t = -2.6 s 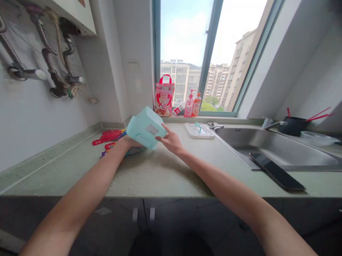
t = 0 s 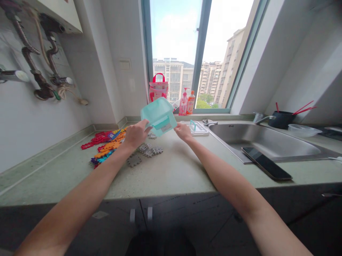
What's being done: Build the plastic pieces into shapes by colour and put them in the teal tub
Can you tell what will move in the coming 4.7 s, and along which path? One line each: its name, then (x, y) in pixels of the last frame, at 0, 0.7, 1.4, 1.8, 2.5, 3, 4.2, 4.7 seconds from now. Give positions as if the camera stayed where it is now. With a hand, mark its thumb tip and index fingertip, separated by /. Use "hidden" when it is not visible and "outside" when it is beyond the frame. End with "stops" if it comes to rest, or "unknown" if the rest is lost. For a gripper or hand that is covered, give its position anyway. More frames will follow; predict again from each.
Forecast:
teal plastic tub: (159, 117) (157, 112) (173, 119) (175, 122) (195, 124) (200, 131) stops
left hand: (152, 128)/(149, 125) (150, 127)/(150, 125) (153, 135)/(155, 122) (153, 136)/(154, 123) (152, 136)/(152, 123) (153, 136)/(152, 124) unknown
right hand: (175, 129)/(173, 127) (166, 130)/(163, 119) (181, 127)/(180, 119) (180, 128)/(181, 120) (218, 128)/(213, 121) (228, 123)/(223, 114) unknown

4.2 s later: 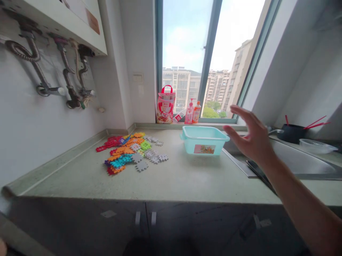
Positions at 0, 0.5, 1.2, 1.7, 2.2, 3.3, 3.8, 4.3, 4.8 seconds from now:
lime green plastic pieces: (145, 146) (145, 146) (145, 146) (145, 146) (145, 146) (139, 144) (143, 150) (145, 154) (133, 154)

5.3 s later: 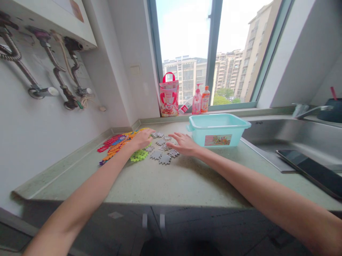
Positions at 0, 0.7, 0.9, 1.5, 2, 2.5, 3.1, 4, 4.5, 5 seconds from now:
bunch of grey plastic pieces: (165, 148) (166, 147) (164, 146) (165, 148) (167, 149) (167, 149) (167, 147) (171, 145) (169, 148) (170, 148)
pile of multicoloured plastic pieces: (117, 146) (117, 146) (116, 146) (108, 151) stops
left hand: (152, 138)/(156, 132) (157, 140)/(158, 133) (153, 141)/(155, 135) (152, 150)/(152, 149) (150, 151)/(153, 144) (154, 161)/(159, 153) (161, 148)/(161, 142) (159, 143)/(161, 140) (154, 149)/(156, 143) (167, 155)/(171, 146)
right hand: (166, 144)/(167, 137) (168, 149)/(170, 139) (167, 152)/(167, 144) (172, 145)/(172, 147) (177, 146)/(172, 145) (171, 152)/(168, 148) (164, 154)/(166, 150) (171, 138)/(171, 136) (176, 150)/(169, 144) (177, 152)/(173, 147)

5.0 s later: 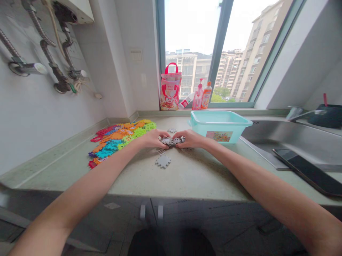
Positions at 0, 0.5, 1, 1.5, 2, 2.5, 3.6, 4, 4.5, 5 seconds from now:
bunch of grey plastic pieces: (170, 142) (169, 138) (166, 137) (165, 138) (163, 138) (163, 137) (165, 139) (164, 139) (160, 136) (161, 137)
left hand: (168, 148)/(171, 139) (161, 146)/(163, 138) (169, 148)/(167, 140) (164, 147)/(167, 133) (162, 146)/(166, 133) (162, 146)/(166, 133) (168, 148)/(170, 136) (168, 149)/(169, 140) (164, 146)/(164, 139) (164, 147)/(162, 140)
right hand: (178, 146)/(173, 141) (175, 143)/(171, 139) (167, 140)/(164, 134) (176, 141)/(171, 131) (182, 147)/(176, 140) (180, 142)/(177, 137) (172, 147)/(164, 132) (172, 143)/(169, 134) (166, 152)/(159, 152) (167, 153)/(166, 149)

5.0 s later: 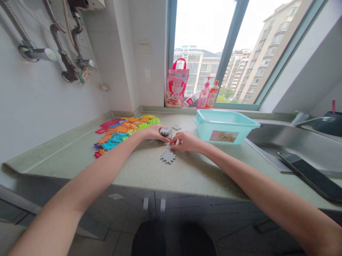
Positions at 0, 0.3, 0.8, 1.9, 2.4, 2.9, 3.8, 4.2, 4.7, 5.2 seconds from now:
bunch of grey plastic pieces: (166, 133) (166, 133) (170, 136) (172, 136) (170, 136) (170, 136) (171, 137) (173, 136) (175, 140) (176, 143)
grey square plastic piece: (168, 156) (168, 156) (168, 156) (172, 133) hidden hidden hidden hidden hidden hidden
left hand: (169, 143)/(166, 136) (171, 143)/(166, 138) (175, 146)/(171, 140) (175, 146)/(171, 141) (173, 147)/(170, 141) (174, 146)/(169, 142) (168, 147)/(169, 141) (170, 147)/(170, 141) (174, 152)/(174, 145) (172, 154)/(175, 147)
right hand: (171, 149)/(170, 145) (179, 144)/(178, 141) (173, 130)/(174, 129) (177, 126)/(173, 125) (174, 129)/(174, 128) (172, 136)/(169, 132) (174, 147)/(174, 141) (175, 146)/(174, 133) (179, 151)/(167, 126) (179, 152)/(167, 129)

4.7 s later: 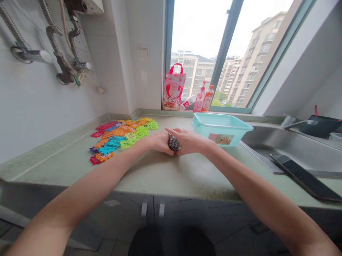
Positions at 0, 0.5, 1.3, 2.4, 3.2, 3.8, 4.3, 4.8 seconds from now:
bunch of grey plastic pieces: (174, 144) (174, 146) (177, 147) (176, 140) (226, 110) (224, 118) hidden hidden
left hand: (172, 155)/(172, 148) (170, 157)/(173, 150) (173, 157)/(170, 150) (172, 147)/(170, 139) (173, 147)/(171, 141) (173, 148)/(170, 145) stops
right hand: (177, 154)/(165, 129) (177, 155)/(165, 132) (179, 156)/(167, 136) (179, 146)/(167, 128) (223, 114)/(227, 100) (221, 124)/(223, 117) unknown

